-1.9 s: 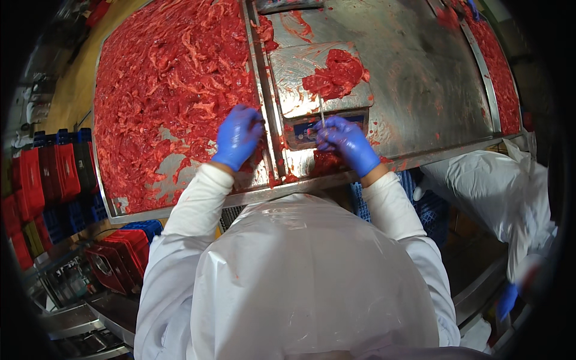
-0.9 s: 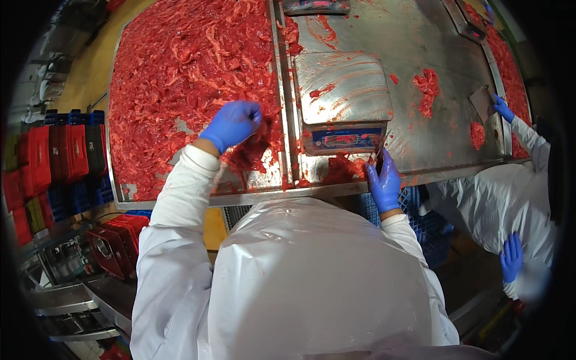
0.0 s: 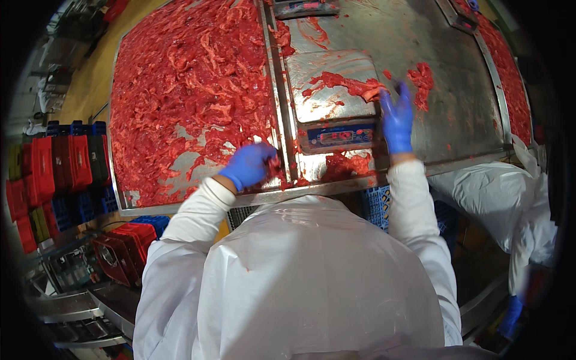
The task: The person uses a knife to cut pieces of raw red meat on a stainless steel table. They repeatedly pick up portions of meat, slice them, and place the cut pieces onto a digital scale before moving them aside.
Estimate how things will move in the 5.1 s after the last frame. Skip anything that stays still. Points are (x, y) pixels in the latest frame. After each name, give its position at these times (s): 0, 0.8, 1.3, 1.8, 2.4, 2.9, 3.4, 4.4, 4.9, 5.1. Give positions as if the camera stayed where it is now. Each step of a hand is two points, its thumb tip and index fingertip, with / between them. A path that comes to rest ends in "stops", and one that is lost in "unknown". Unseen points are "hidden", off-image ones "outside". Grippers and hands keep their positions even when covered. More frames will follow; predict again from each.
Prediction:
metal scissors: (382, 106) (339, 108) (391, 126) (337, 126) (321, 108) (313, 94) (302, 170) (324, 152) (334, 154) (337, 154)
portion of raw red meat: (351, 86) (343, 79) (341, 85) (335, 85) (331, 82) (331, 84) (331, 84) (331, 84) (331, 84) (370, 63)
left hand: (268, 166)/(272, 161) (320, 104)/(318, 92) (238, 99)/(233, 86) (309, 116)/(309, 108) (301, 106)/(303, 100) (262, 126)/(260, 111) (238, 133)/(232, 120) (279, 140)/(276, 136) (264, 115)/(263, 105) (246, 125)/(242, 114)
right hand: (381, 91)/(397, 80) (340, 132)/(336, 125) (385, 127)/(396, 117) (342, 150)/(340, 146) (329, 120)/(324, 124) (314, 92)/(309, 101) (323, 186)/(318, 181) (329, 178)/(326, 169) (288, 139)/(285, 112) (330, 69)/(339, 51)

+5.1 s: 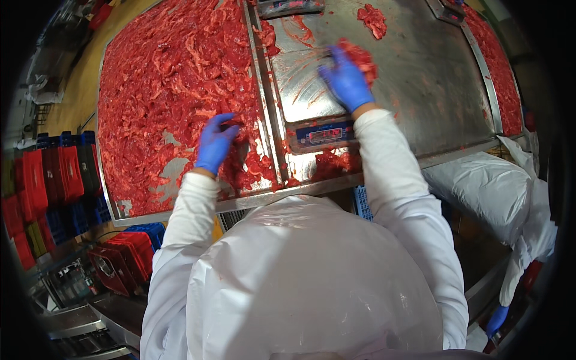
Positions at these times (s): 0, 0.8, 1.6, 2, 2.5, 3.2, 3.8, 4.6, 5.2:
metal scissors: (328, 154) (341, 156) (311, 117) (387, 138) (337, 113) (320, 120) (312, 118) (354, 130) (376, 137)
portion of raw red meat: (360, 61) (403, 75) hidden hidden hidden hidden hidden hidden hidden
portion of raw red meat: hidden (284, 109) (327, 88) (327, 88) (332, 87) (334, 87) (407, 86) stops
left hand: (236, 127)/(232, 116) (285, 124)/(289, 118) (259, 194)/(263, 188) (258, 91)/(258, 83) (310, 106)/(311, 98) (303, 92)/(299, 86) (294, 122)/(289, 118) (239, 155)/(236, 146) (234, 115)/(228, 106)
right hand: (319, 68)/(328, 50) (335, 172)/(341, 156) (309, 134)/(311, 132) (372, 158)/(372, 148) (338, 142)/(337, 134) (327, 142)/(321, 142) (317, 128)/(309, 131) (284, 116)/(285, 91) (369, 152)/(379, 141)

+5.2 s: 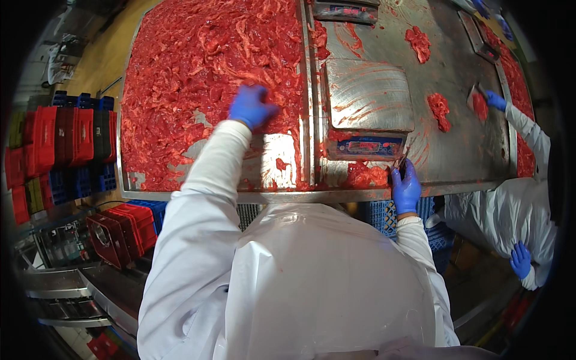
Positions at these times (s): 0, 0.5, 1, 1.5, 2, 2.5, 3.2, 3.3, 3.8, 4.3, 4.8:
metal scissors: (403, 155) (404, 158) (403, 158) (396, 159) (370, 171) (375, 131) (406, 172) (415, 175) (365, 115) (381, 144) (390, 164)
portion of raw red meat: hidden (365, 104) (388, 99) (388, 99) (388, 99) (388, 99) (388, 99) (388, 99) (388, 99) (428, 97) (432, 104)
left hand: (271, 108)/(265, 98) (349, 112)/(354, 105) (303, 134)/(296, 125) (356, 144)/(366, 138) (301, 72)/(297, 54) (311, 120)/(314, 94) (293, 102)/(287, 99) (265, 112)/(263, 109) (321, 101)/(321, 69) (205, 104)/(189, 99) (273, 104)/(274, 99)
right hand: (395, 168)/(405, 159) (394, 169)/(404, 158) (393, 169)/(403, 159) (387, 171)/(398, 160) (373, 186)/(378, 173) (372, 157)/(378, 146) (397, 186)/(399, 178) (406, 185)/(408, 179) (354, 124)/(354, 113) (415, 108)/(422, 102) (382, 175)/(393, 161)

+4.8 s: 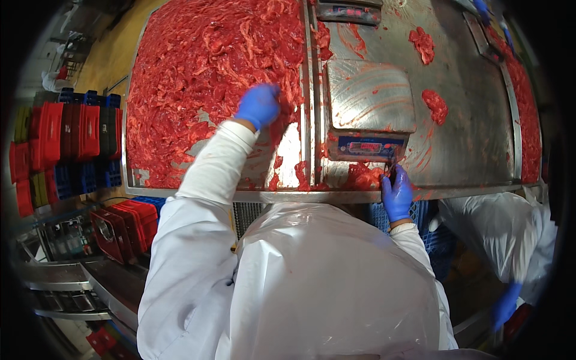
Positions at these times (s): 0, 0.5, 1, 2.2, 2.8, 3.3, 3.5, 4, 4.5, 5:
metal scissors: (392, 166) (391, 164) (389, 165) (371, 170) (407, 171) (364, 120) (374, 139) (370, 137) (359, 135) (350, 165)
portion of raw red meat: (281, 112) (295, 140) (368, 89) (368, 89) (368, 89) (368, 91) (369, 92) (373, 96) (376, 98) (390, 92)
left hand: (275, 105)/(276, 100) (291, 145)/(296, 139) (335, 76)/(333, 65) (344, 156)/(353, 149) (282, 174)/(284, 170) (353, 105)/(349, 101) (342, 113)/(338, 110) (337, 123)/(334, 117) (342, 117)/(333, 113) (245, 127)/(240, 113)
right hand: (384, 177)/(395, 163) (382, 177)/(393, 164) (381, 176)/(393, 163) (366, 181)/(375, 167) (392, 181)/(404, 171) (362, 140)/(358, 136) (377, 163)/(370, 161) (373, 159)/(367, 155) (367, 151)/(356, 152) (355, 189)/(352, 183)

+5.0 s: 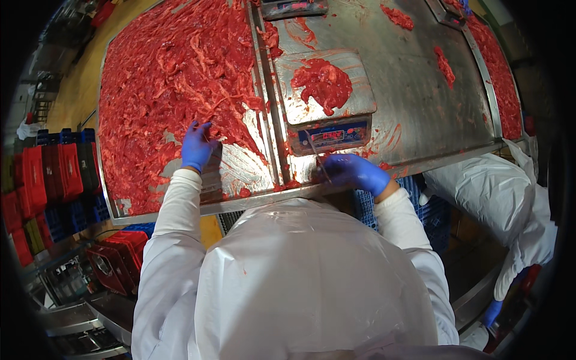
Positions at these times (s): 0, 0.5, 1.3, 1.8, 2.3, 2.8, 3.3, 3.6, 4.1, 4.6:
metal scissors: (317, 157) (343, 89) (383, 150) (374, 146) (370, 148) (369, 148) (364, 150) (380, 142) (352, 134) (342, 128)
portion of raw red meat: hidden hidden hidden (259, 134) (342, 79) (322, 80) (319, 82) (315, 83) (321, 86) (320, 86)
left hand: (213, 137)/(206, 124) (294, 85)/(298, 57) (129, 172)/(122, 176) (246, 144)/(245, 140) (333, 96)/(336, 79) (248, 152)/(247, 146) (294, 87)/(294, 76) (230, 97)/(229, 96) (303, 108)/(299, 102) (310, 117)/(307, 108)
right hand: (326, 180)/(322, 174) (327, 104)/(326, 95) (373, 163)/(382, 153) (367, 156)/(378, 145) (363, 157)/(373, 145) (361, 159)/(372, 147) (358, 161)/(367, 148) (365, 159)/(369, 150) (361, 149)/(349, 150) (352, 143)/(343, 143)

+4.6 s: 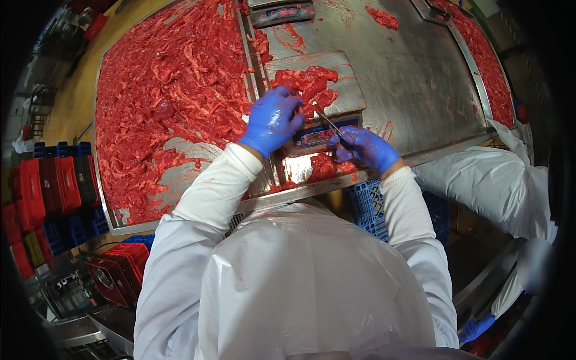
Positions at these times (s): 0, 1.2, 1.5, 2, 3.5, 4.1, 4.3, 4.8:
metal scissors: (331, 126) (334, 106) (325, 126) (349, 136) (350, 143) (339, 149) (337, 149) (333, 147)
portion of raw red meat: hidden hidden hidden hidden (254, 135) (302, 76) (302, 76) (296, 79)
left hand: (300, 118)/(296, 109) (267, 101)/(263, 80) (262, 117)/(253, 92) (293, 124)/(302, 116) (242, 143)/(243, 139) (249, 123)/(242, 116) (269, 187)/(263, 181) (277, 94)/(279, 80)
right hand: (342, 140)/(333, 141) (327, 122)/(327, 113) (319, 151)/(318, 141) (336, 155)/(338, 148) (343, 158)/(352, 145) (331, 162)/(341, 148) stops

